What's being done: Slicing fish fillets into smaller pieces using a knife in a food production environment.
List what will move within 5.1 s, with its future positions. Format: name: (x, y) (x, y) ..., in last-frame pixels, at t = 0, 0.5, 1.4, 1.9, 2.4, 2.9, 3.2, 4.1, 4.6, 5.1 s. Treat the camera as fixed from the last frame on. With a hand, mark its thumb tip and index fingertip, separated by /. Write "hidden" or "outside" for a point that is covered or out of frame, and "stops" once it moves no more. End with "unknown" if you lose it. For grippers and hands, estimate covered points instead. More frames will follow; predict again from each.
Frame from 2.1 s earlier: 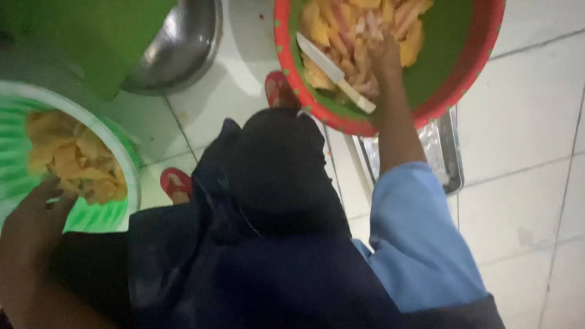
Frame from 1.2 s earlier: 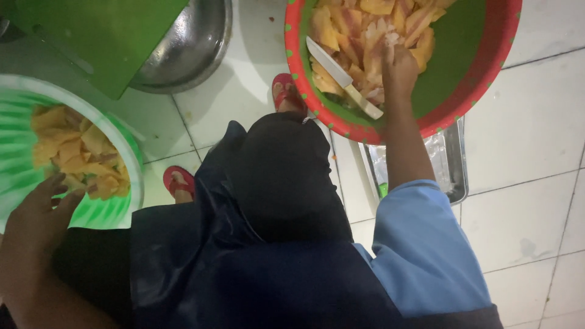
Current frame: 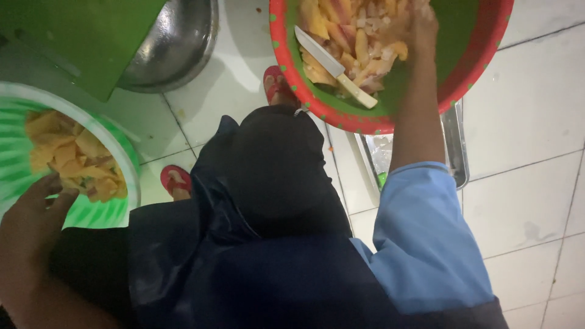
knife with cream handle: (336, 71) (336, 71) (336, 71) (334, 70) (395, 23) (373, 52) (392, 25) (376, 23) (367, 23) (367, 34)
left hand: (72, 190)/(59, 177) (79, 188)/(61, 175) (76, 184)/(63, 168) (78, 195)/(75, 183) (75, 182)/(58, 168) (70, 188)/(55, 172) (73, 183)/(60, 166) (72, 188)/(63, 177) (74, 183)/(67, 170) (67, 204)/(77, 184)
right hand: (409, 31)/(410, 6) (381, 58)/(387, 59) (344, 58)/(376, 32) (341, 63)/(354, 67) (390, 23)/(402, 4) (374, 64)/(381, 55) (387, 40)/(399, 24) (370, 40)/(380, 28) (363, 36)/(370, 42) (364, 52)/(368, 32)

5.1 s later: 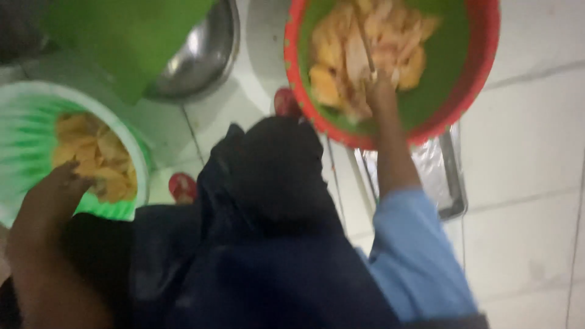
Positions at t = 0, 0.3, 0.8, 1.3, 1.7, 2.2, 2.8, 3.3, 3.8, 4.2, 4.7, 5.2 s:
knife with cream handle: (369, 57) (380, 60) (423, 83) (577, 255) (515, 241) (474, 146) (461, 119) (487, 118) (491, 92) outside (504, 72) outside
large pale fish fillet: (356, 57) (356, 57) (356, 57) (356, 57) (356, 57) (356, 57) (356, 57) (363, 55) (363, 49) (422, 28) (435, 19) outside
left hand: (76, 194)/(88, 175) (90, 175)/(78, 161) (128, 153)/(111, 124) (232, 161)/(236, 123) (293, 161)/(304, 117) (399, 110)/(407, 92) (349, 47)/(353, 43) (357, 65)/(362, 32) (362, 59)/(358, 20) (415, 43)/(429, 38) outside outside
right hand: (367, 76)/(371, 58) (381, 67)/(382, 62) (416, 108)/(420, 108) (546, 221)/(553, 223) (506, 255)/(519, 228) (492, 173)/(494, 159) (474, 135)/(479, 138) (507, 146)/(497, 146) (505, 130)/(504, 118) (549, 144)/(561, 118) (488, 128)/(481, 124) (584, 186)/(547, 166)

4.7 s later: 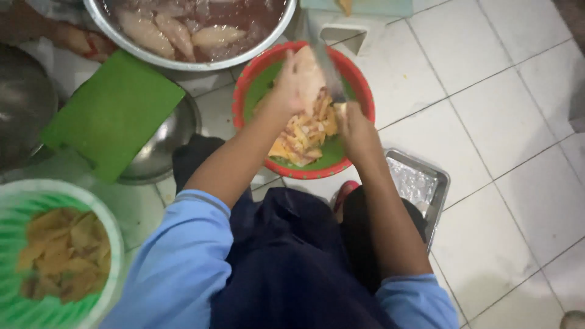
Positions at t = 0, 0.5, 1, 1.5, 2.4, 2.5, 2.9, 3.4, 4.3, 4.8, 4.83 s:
knife with cream handle: (333, 80) (379, 62) (313, 87) (317, 89) (326, 108) (326, 107) (322, 108) (318, 107) (328, 83) (318, 103) (316, 106)
large pale fish fillet: (308, 77) (295, 66) (289, 70) (295, 72) (277, 61) (277, 59) (275, 56) (270, 50) (287, 63) (276, 57) (276, 56)
left hand: (289, 49)/(323, 56) (286, 34)/(306, 52) (275, 34)/(299, 46) (279, 41)/(282, 46) (269, 34)/(282, 42) (269, 34)/(284, 41) (266, 29)/(281, 38) (264, 20)/(264, 10) (274, 32)/(282, 28) (264, 24)/(273, 23) (264, 23)/(272, 23)
right hand: (344, 111)/(347, 115) (365, 102)/(361, 108) (327, 113)/(332, 103) (325, 112)/(326, 100) (349, 137)/(346, 118) (349, 137)/(345, 119) (349, 138)/(345, 120) (344, 137)/(341, 117) (344, 116)/(343, 101) (345, 142)/(340, 120) (344, 143)/(338, 122)

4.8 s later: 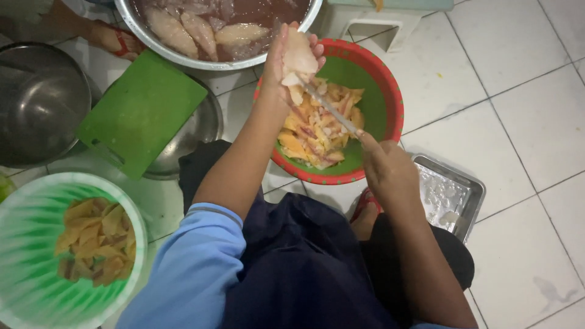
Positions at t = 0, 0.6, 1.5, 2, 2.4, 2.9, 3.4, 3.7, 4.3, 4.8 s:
knife with cream handle: (338, 115) (328, 111) (317, 102) (324, 101) (320, 94) (331, 95) (338, 103) (336, 103) (336, 104) (333, 109)
large pale fish fillet: (298, 59) (295, 59) (295, 65) (299, 59) (304, 66) (305, 67) (297, 65) (302, 66) (303, 65) (299, 74)
left hand: (285, 27)/(295, 25) (280, 27)/(289, 27) (281, 37)/(268, 29) (288, 29)/(284, 17) (287, 35)/(278, 24) (281, 34)/(276, 23) (284, 21)/(305, 20) (291, 28)/(300, 33) (308, 76)/(309, 28) (303, 67)/(306, 42)
right hand: (367, 157)/(362, 134) (344, 150)/(343, 127) (324, 141)/(329, 117) (346, 147)/(344, 123) (332, 140)/(333, 115) (339, 139)/(346, 110) (373, 148)/(358, 120) (364, 149)/(353, 119) (359, 150)/(355, 125) (358, 155)/(352, 126)

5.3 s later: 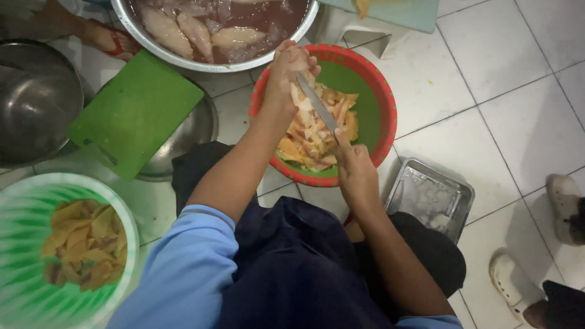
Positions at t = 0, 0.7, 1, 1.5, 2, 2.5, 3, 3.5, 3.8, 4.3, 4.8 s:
knife with cream handle: (324, 114) (323, 118) (343, 120) (349, 128) (368, 98) (349, 105) (367, 87) (375, 89) (365, 85) (356, 86) (333, 82)
large pale fish fillet: (300, 82) (306, 90) (317, 78) (300, 88) (322, 95) (328, 102) (346, 110) (321, 95) (319, 95) (324, 107) (328, 113)
left hand: (298, 53)/(292, 45) (307, 56)/(297, 43) (319, 70)/(310, 42) (306, 94)/(318, 51) (320, 100)/(318, 77) (331, 114)/(322, 91) (331, 128)/(346, 94) (325, 115)/(327, 77) (324, 115)/(314, 88) (333, 111)/(334, 105) (331, 121)/(331, 122)
right hand: (338, 156)/(338, 129) (334, 154)/(336, 133) (352, 151)/(351, 129) (372, 159)/(362, 142) (365, 140)/(376, 132) (352, 137)/(368, 135) (343, 116)/(354, 102) (363, 124)/(371, 113) (355, 124)/(369, 111) (334, 122)/(356, 99) (330, 120)/(343, 106)

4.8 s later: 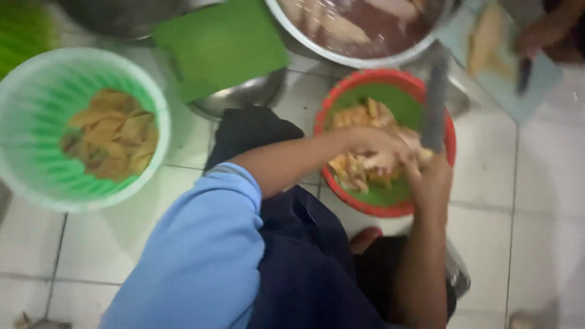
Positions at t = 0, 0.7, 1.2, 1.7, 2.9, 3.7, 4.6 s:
knife with cream handle: (433, 123) (439, 129) (420, 123) (415, 122) (435, 131) (458, 128) (448, 112)
large pale fish fillet: (405, 146) (412, 139) (404, 118) (404, 108) (419, 143) (436, 135) hidden
small yellow fish piece: hidden hidden hidden (386, 105) (419, 126) (423, 116) (418, 120)
left hand: (405, 155)/(402, 156) (403, 168)/(427, 120) (361, 148)/(371, 134) (400, 124)/(394, 132) (428, 152)/(414, 151) (422, 148)/(419, 135) (422, 151)/(425, 147)
right hand: (409, 155)/(427, 149) (430, 138)/(414, 135) (394, 132)/(407, 126) (400, 120)/(395, 112) (414, 151)/(429, 141) (424, 151)/(443, 138) (428, 152)/(455, 127)

